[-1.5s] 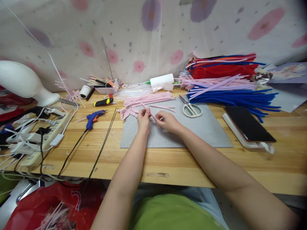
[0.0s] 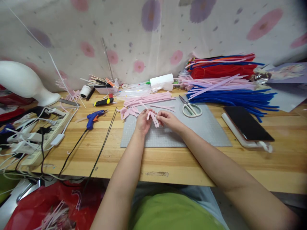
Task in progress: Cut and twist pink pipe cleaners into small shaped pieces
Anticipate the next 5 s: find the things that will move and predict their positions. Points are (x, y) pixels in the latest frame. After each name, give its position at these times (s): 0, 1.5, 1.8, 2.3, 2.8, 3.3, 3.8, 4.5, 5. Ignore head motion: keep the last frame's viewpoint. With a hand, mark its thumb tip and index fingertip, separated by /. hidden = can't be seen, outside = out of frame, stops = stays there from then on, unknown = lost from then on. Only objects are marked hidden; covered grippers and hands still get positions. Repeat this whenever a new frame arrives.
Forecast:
twisted pink pipe cleaner piece: (152, 116) (155, 112) (154, 110) (156, 111) (159, 114) (161, 115) (162, 113) (167, 112) (166, 112)
left hand: (150, 110)/(150, 110) (157, 111)/(161, 112) (157, 111)/(160, 111) (157, 111)/(161, 113) (161, 113)/(162, 116) (162, 114)/(164, 115) (160, 112)/(166, 116) (164, 117)/(165, 121) (164, 115)/(167, 118)
right hand: (155, 117)/(159, 119) (156, 115)/(156, 121) (156, 114)/(156, 120) (156, 117)/(157, 123) (159, 111)/(159, 113) (160, 110)/(161, 112) (161, 110)/(162, 112) (170, 103)/(165, 106) (169, 103)/(166, 106)

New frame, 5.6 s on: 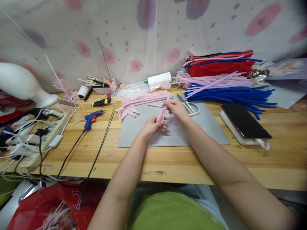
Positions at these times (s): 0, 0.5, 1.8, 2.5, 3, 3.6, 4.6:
twisted pink pipe cleaner piece: (163, 112) (166, 110) (162, 110) (159, 109) (154, 113) (150, 111) (161, 115)
left hand: (166, 121)/(167, 119) (169, 124)/(170, 122) (156, 109)/(155, 111) (161, 111)/(163, 114) (154, 109)/(155, 111) (151, 108)/(152, 110) (159, 109)/(165, 115)
right hand: (163, 100)/(163, 106) (168, 96)/(167, 103) (166, 97)/(167, 105) (157, 107)/(158, 111) (158, 111)/(158, 113) (154, 117)/(156, 120) (158, 109)/(161, 113)

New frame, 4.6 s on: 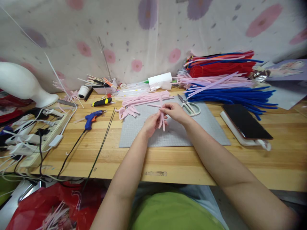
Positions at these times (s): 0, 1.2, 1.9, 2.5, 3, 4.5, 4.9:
left hand: (160, 109)/(166, 116) (160, 113)/(162, 115) (164, 114)/(165, 115) (164, 116)/(165, 117) (165, 117)/(166, 118) (162, 113)/(162, 114) (162, 112)/(162, 115)
right hand: (158, 110)/(162, 113) (159, 113)/(159, 114) (161, 110)/(161, 111) (157, 109)/(162, 112) (162, 109)/(163, 111) (161, 109)/(161, 106) (159, 110)/(161, 107)

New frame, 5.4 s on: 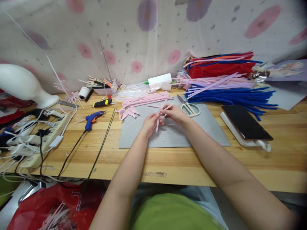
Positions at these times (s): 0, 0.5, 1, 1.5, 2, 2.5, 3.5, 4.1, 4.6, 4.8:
right hand: (160, 111)/(162, 112) (160, 112)/(161, 114) (160, 109)/(160, 112) (161, 113)/(160, 113) (159, 111)/(161, 114) (163, 106)/(162, 106) (158, 109)/(158, 110) (158, 104)/(158, 107) (158, 110)/(156, 109) (159, 111)/(155, 106)

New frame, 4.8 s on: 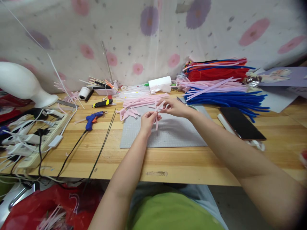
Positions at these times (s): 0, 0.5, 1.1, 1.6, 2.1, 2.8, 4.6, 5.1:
twisted pink pipe cleaner piece: (157, 111) (155, 111) (152, 112) (148, 115) (155, 112) (159, 115) (164, 118) (164, 118)
left hand: (159, 111)/(157, 113) (156, 111)/(156, 113) (151, 110)/(153, 111) (148, 111)/(149, 111) (156, 111)/(157, 111) (157, 108)/(159, 105) (163, 116)/(166, 121) (162, 117)/(163, 118)
right hand: (160, 112)/(156, 107) (161, 104)/(163, 105) (155, 114)/(158, 109) (148, 118)/(154, 117) (154, 115)/(153, 115) (159, 113)/(160, 114) (161, 110)/(161, 113) (161, 110)/(163, 114)

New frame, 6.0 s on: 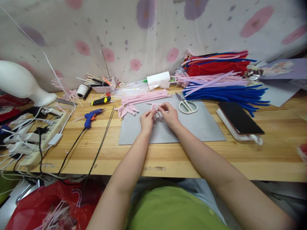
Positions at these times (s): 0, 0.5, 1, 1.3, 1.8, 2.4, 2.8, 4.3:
twisted pink pipe cleaner piece: (155, 111) (156, 109) (160, 112) (161, 112) (160, 109) (148, 109) (148, 108) (153, 107)
left hand: (155, 110)/(157, 112) (159, 111)/(160, 112) (163, 112)/(163, 114) (165, 113)/(166, 115) (164, 112)/(164, 115) (152, 109)/(154, 110) (151, 109)/(153, 109) (158, 109)/(159, 111)

